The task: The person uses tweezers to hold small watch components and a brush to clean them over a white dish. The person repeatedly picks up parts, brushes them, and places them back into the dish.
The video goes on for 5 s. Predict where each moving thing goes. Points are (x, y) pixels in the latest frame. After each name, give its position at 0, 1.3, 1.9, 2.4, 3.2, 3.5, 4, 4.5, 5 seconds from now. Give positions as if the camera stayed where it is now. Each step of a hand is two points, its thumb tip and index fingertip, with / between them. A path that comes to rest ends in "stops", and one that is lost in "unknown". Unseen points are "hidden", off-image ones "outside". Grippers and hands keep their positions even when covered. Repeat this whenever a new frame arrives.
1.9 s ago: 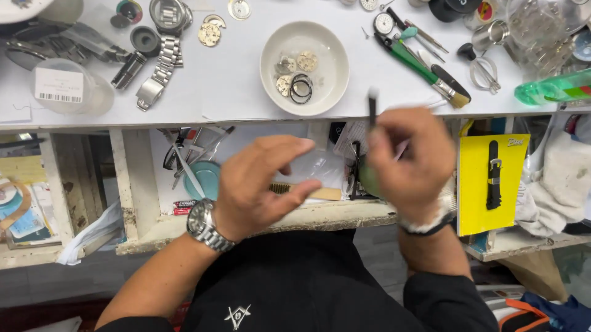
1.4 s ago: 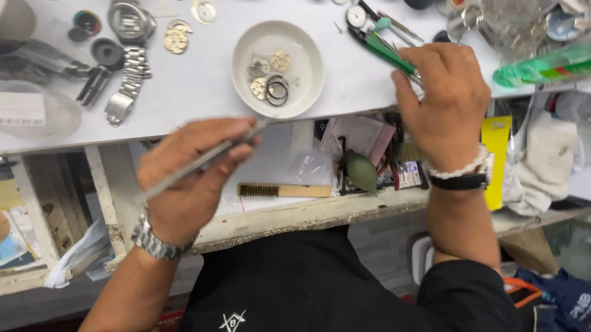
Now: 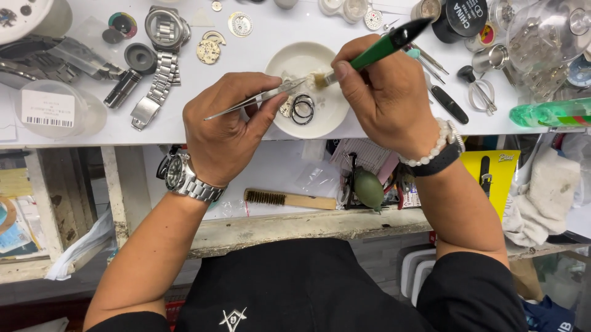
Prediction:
metal tweezers: (256, 100) (264, 97) (257, 91) (256, 91) (255, 89) stops
green-handled brush: (374, 53) (354, 74) (346, 82) (360, 72) (352, 54) (339, 62) (337, 56) (344, 49) (354, 44)
right hand: (342, 63)/(339, 64) (328, 75)/(330, 75) (323, 76)/(323, 78) (322, 83)/(325, 77) (318, 72)/(316, 74) (311, 75)/(308, 77) (311, 72)/(307, 76) (312, 68)/(308, 68) (322, 62)/(321, 63)

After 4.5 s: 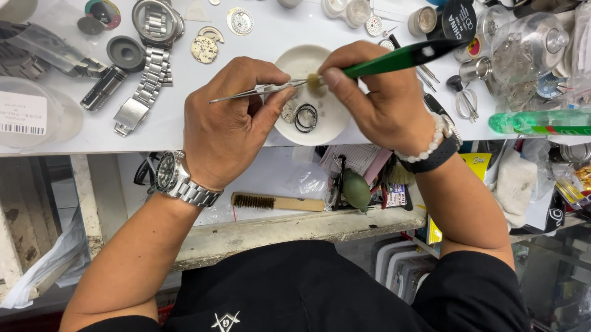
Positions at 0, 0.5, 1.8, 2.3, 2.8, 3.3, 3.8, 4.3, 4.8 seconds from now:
metal tweezers: (260, 90) (259, 91) (260, 90) (260, 90) (260, 90) (259, 90) (265, 121) (272, 150) (271, 147)
green-handled brush: (384, 63) (388, 56) (380, 52) (374, 58) (372, 61) (372, 60) (427, 53) (396, 45) (382, 49)
round watch movement plate: hidden (316, 90) (316, 88) (316, 87) (315, 89) (315, 88) (327, 85) stops
left hand: (293, 89)/(279, 80) (292, 89)/(281, 82) (291, 88)/(279, 79) (291, 87)/(279, 80) (290, 87)/(279, 80) (292, 87)/(280, 79) (296, 124)/(291, 97) (289, 128)/(300, 124) (287, 126)/(300, 124)
right hand: (325, 74)/(319, 73) (334, 67)/(330, 68) (333, 73)/(333, 80) (330, 81)/(324, 92) (325, 79)/(320, 86) (327, 76)/(323, 80) (363, 65)/(368, 59) (353, 57)/(349, 58) (342, 64)/(341, 71)

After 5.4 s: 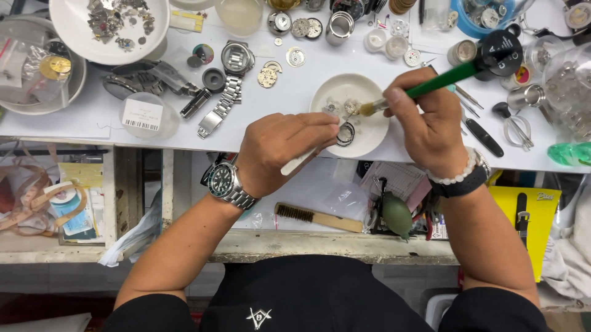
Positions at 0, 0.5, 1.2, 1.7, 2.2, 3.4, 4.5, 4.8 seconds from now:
metal tweezers: (314, 146) (297, 96) (306, 117) (317, 110) (318, 111) (306, 130) (320, 135) (321, 144)
green-handled brush: (434, 84) (465, 95) (422, 108) (403, 96) (412, 85) (474, 108) (452, 123) (454, 125)
left hand: (335, 140)/(338, 131) (322, 99)/(309, 90) (329, 118)/(320, 107) (338, 106)/(330, 102) (336, 105)/(329, 105) (334, 132)/(327, 120) (344, 134)/(340, 122) (346, 138)/(338, 130)
right hand: (393, 90)/(384, 92) (415, 93)/(410, 89) (380, 107)/(378, 106) (368, 100)/(366, 98) (371, 89)/(369, 90) (428, 99)/(416, 100) (410, 109)/(405, 105) (412, 112)/(405, 108)

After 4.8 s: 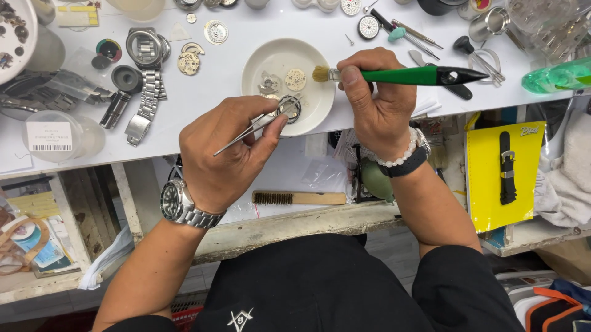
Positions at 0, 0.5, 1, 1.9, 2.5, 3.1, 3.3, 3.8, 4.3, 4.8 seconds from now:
metal tweezers: (255, 127) (260, 110) (259, 112) (258, 111) (254, 108) (224, 124) (212, 121) (204, 111) (209, 121) (218, 121)
green-handled brush: (401, 76) (351, 71) (359, 62) (359, 65) (365, 60) (376, 64) (379, 70) (360, 69) (338, 62) (362, 64)
small silver watch bridge: (269, 84) (269, 84) (269, 84) (269, 84) (269, 84) (269, 84) (266, 87) (256, 88) (257, 88) (256, 71)
left hand: (283, 115)/(270, 108) (286, 97)/(272, 98) (284, 99)/(272, 100) (278, 101)/(270, 100) (281, 96)/(270, 98) (253, 118)/(236, 103) (241, 114)/(224, 98) (231, 104)/(214, 92) (235, 112)/(229, 102) (225, 105)/(234, 101)
right hand: (351, 70)/(345, 67) (310, 84)/(312, 88) (312, 74)/(315, 78) (318, 69)/(317, 72) (320, 73)/(322, 74) (323, 67)/(323, 62) (321, 74)/(320, 67) (308, 68)/(310, 57) (288, 65)/(291, 62) (308, 67)/(309, 64)

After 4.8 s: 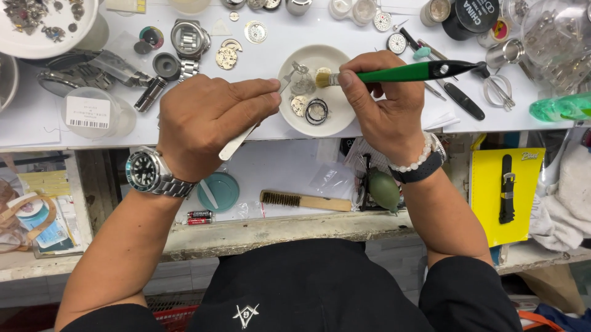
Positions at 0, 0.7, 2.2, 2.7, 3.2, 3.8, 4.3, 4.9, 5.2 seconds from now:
metal tweezers: (260, 113) (254, 121) (292, 144) stops
green-handled brush: (397, 74) (377, 97) (385, 56) (377, 52) (386, 51) (374, 53) (385, 53) (375, 56) (376, 54)
black watch rings: (317, 112) (297, 102) stops
left hand: (268, 97)/(277, 95) (275, 110)/(273, 101) (305, 130)/(298, 138) (305, 127)/(296, 137) (303, 127)/(297, 136) (303, 127)/(300, 135) (305, 129)/(302, 134) stops
right hand: (346, 71)/(346, 69) (327, 101)/(329, 98) (339, 81)/(341, 82) (342, 66)/(346, 70) (346, 67)/(350, 71) (335, 77)/(341, 79) (344, 71)/(351, 73) (341, 80)/(344, 84) (340, 73)/(342, 73)

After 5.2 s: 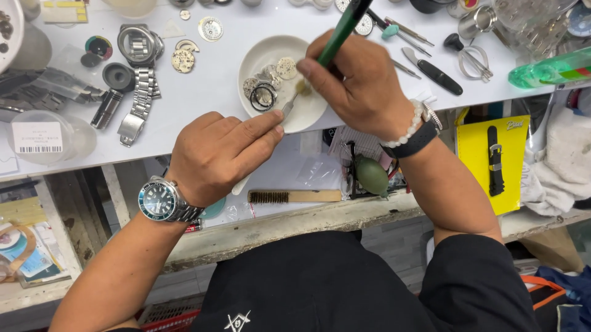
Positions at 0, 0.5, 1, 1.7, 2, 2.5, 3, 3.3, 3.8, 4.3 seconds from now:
metal tweezers: (266, 143) (269, 142) (269, 143) (269, 143) (269, 142) (254, 125) (244, 133) (265, 140) (264, 143) (250, 136)
green-handled brush: (336, 40) (336, 40) (334, 44) (331, 42) (333, 41) (375, 36) (376, 42) (359, 39) (340, 42) (375, 40)
left hand: (270, 128)/(275, 131) (275, 128)/(276, 131) (276, 129)/(276, 132) (276, 129)/(276, 132) (274, 128)/(277, 131) (277, 125)/(269, 108) (267, 129)/(262, 116) (268, 131)/(275, 127) (269, 130)/(274, 129) (269, 130)/(262, 124)
right hand: (301, 65)/(306, 64) (301, 64)/(306, 66) (305, 73)/(308, 75) (300, 70)/(308, 69) (307, 55)/(317, 61) (335, 47)/(337, 54) (329, 59)/(331, 61) (317, 59)/(321, 64) (304, 74)/(308, 76) (322, 58)/(325, 63)

